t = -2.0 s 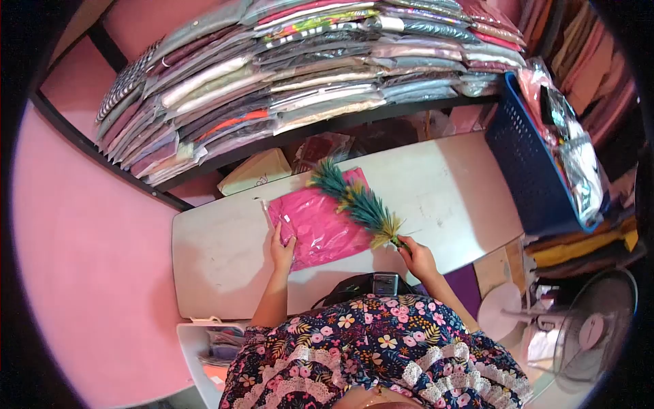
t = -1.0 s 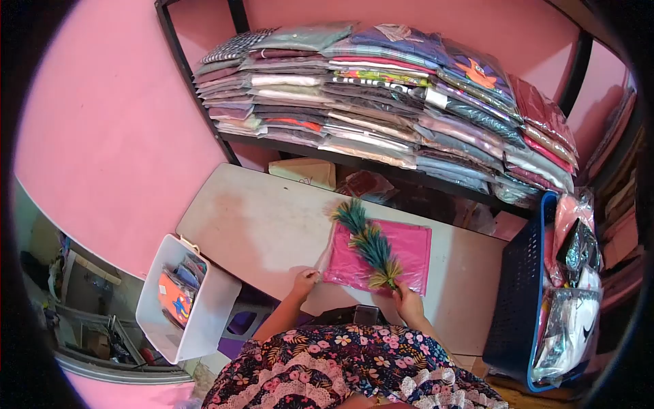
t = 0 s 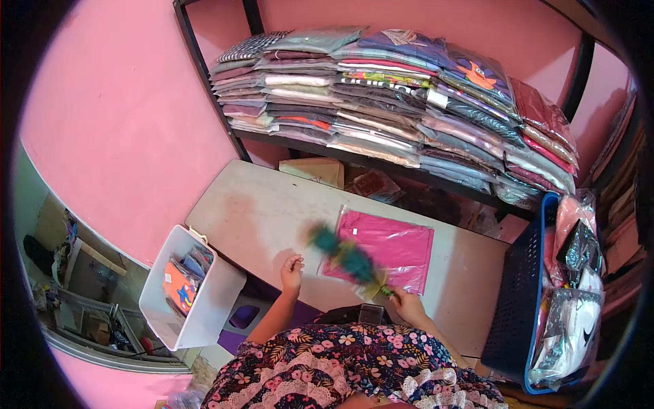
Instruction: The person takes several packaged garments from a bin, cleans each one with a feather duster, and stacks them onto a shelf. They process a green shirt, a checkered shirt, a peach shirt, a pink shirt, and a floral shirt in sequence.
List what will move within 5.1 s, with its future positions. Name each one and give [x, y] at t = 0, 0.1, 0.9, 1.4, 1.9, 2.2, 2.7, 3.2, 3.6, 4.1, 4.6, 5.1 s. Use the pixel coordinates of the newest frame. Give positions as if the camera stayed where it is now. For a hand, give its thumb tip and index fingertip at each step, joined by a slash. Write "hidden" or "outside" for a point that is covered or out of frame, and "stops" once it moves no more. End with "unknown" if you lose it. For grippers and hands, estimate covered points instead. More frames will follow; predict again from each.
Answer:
green and yellow feather duster: [354, 262] [376, 247] [384, 246] [326, 238] [319, 216] [330, 215] [349, 237] [422, 255] [423, 255] [423, 253] [353, 226] [307, 235]
pink shirt in plastic bag: [380, 252] [380, 252] [374, 248] [307, 231] [292, 227] [292, 227] [292, 227] [316, 236] [313, 211] [305, 222] stops
left hand: [297, 260]/[300, 256] [301, 260]/[302, 254] [331, 256]/[330, 253] [277, 222]/[277, 220] [245, 210]/[246, 205] [272, 226]/[272, 210] [281, 235]/[281, 220] [301, 213]/[302, 206] [303, 204]/[304, 192] [265, 228]/[272, 227] [283, 248]/[285, 238] [261, 219]/[254, 208]
right hand: [391, 297]/[391, 289] [395, 291]/[396, 282] [396, 292]/[399, 284] [346, 282]/[349, 271] [317, 254]/[322, 247] [322, 255]/[327, 249] [335, 284]/[342, 275] [388, 294]/[397, 292] [392, 295]/[400, 291] [392, 291]/[400, 288] [344, 270]/[349, 262] [326, 272]/[326, 261]

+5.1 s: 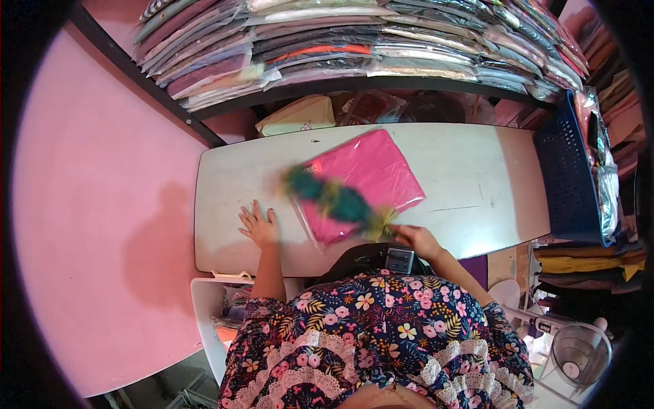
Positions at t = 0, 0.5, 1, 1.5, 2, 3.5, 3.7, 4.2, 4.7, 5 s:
green and yellow feather duster: [343, 202] [338, 229] [362, 181] [441, 160] [461, 160] stops
pink shirt in plastic bag: [357, 185] [357, 185] [357, 185] [357, 185] [336, 180] [327, 174] stops
right hand: [402, 232]/[397, 220] [397, 244]/[389, 232] [406, 222]/[404, 210] [448, 213]/[454, 203] [374, 230]/[370, 226] outside outside outside [338, 114]/[338, 105] [336, 140]/[342, 141]

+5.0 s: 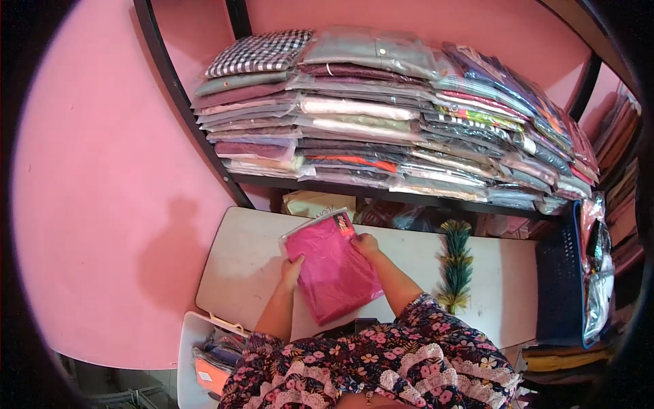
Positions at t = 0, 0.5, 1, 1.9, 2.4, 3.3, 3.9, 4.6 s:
pink shirt in plastic bag: [332, 267] [324, 214] [362, 18] [365, 41] [363, 41] [369, 48] stops
peach printed shirt in plastic bag: [211, 376] [211, 376] [211, 376] [211, 376] [211, 376] [211, 376] [211, 376] [230, 368]
left hand: [301, 253]/[298, 254] [293, 240]/[290, 234] outside [319, 56]/[337, 32] [309, 60]/[311, 52] [295, 198]/[302, 183] [311, 318]/[297, 298] [241, 365]/[228, 362]
right hand: [349, 238]/[354, 239] [376, 218]/[378, 204] [434, 32]/outside [391, 53]/[384, 33] [394, 69]/[384, 41] [394, 218]/[391, 198] [384, 304]/[384, 288] [402, 272]/[403, 257]

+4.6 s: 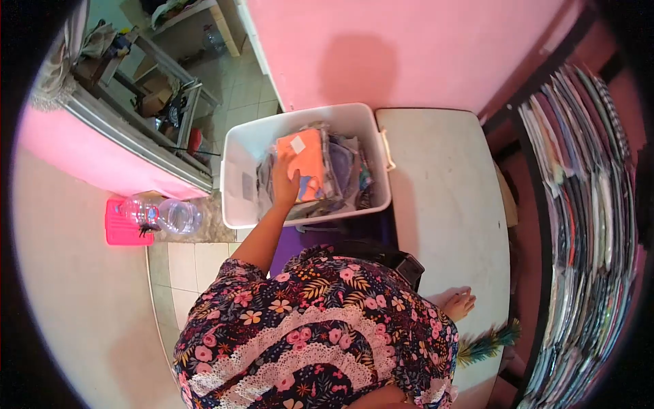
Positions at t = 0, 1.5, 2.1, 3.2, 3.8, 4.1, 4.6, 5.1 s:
green and yellow feather duster: [478, 348] [478, 348] [478, 348] [478, 348] [504, 350] [500, 343] [513, 311] [478, 283]
black floral shirt in plastic bag: hidden hidden hidden [292, 155] [523, 232] [484, 254] [481, 251] [478, 281]
left hand: [295, 169]/[292, 155] [293, 175]/[289, 167] [290, 185]/[288, 193] [276, 143]/[278, 137] [515, 179]/[520, 184] [449, 235]/[444, 239] [435, 267]/[428, 266] [464, 186]/[469, 184]
right hand: [456, 292]/[470, 287] [454, 271]/[473, 264] unknown

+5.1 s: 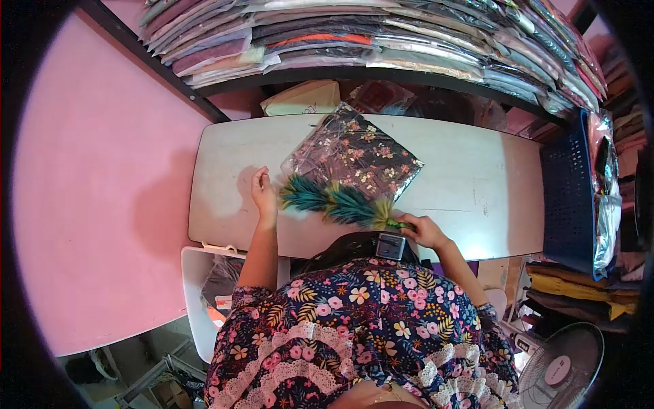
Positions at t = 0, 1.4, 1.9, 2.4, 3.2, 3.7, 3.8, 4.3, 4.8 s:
green and yellow feather duster: [345, 204] [394, 159] [431, 174] [453, 188] [438, 166] [442, 165] [408, 178] [454, 171] [488, 178]
black floral shirt in plastic bag: [353, 158] [353, 158] [353, 158] [385, 169] [386, 175] stops
left hand: [264, 174]/[264, 167] [334, 216]/[338, 197] [335, 213]/[339, 195] [347, 203]/[351, 185] [347, 199]/[349, 174] [354, 202]/[352, 176] [358, 203]/[349, 176] [381, 212]/[377, 182] [388, 205]/[387, 182]
right hand: [401, 229]/[397, 217] [422, 211]/[424, 201] [444, 232]/[449, 223] [445, 247]/[451, 238] [444, 222]/[449, 214] [447, 225]/[453, 215] [436, 236]/[438, 224] [464, 227]/[467, 218] [512, 243]/[523, 229]

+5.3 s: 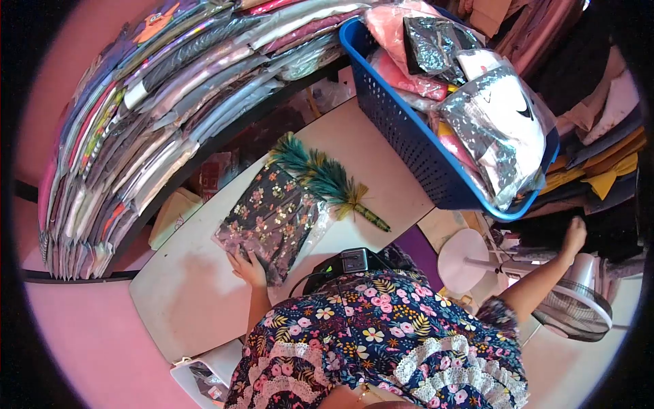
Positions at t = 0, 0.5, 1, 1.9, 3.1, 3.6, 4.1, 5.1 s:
green and yellow feather duster: [327, 181] [327, 181] [327, 181] [327, 181] [245, 244] [236, 271] [261, 228] [288, 252]
left hand: [249, 251]/[236, 245] [249, 254]/[236, 246] [250, 252]/[236, 245] [256, 250]/[238, 242] [223, 290]/[217, 285] [245, 289]/[235, 277] [244, 288]/[236, 275] [239, 291]/[232, 281]
right hand: [576, 217]/[577, 216] [592, 165]/[597, 174] [604, 147]/[609, 152] [602, 182]/[597, 169] [297, 271]/[289, 262] [288, 273]/[278, 265] [313, 253]/[305, 242] [346, 267]/[337, 259]

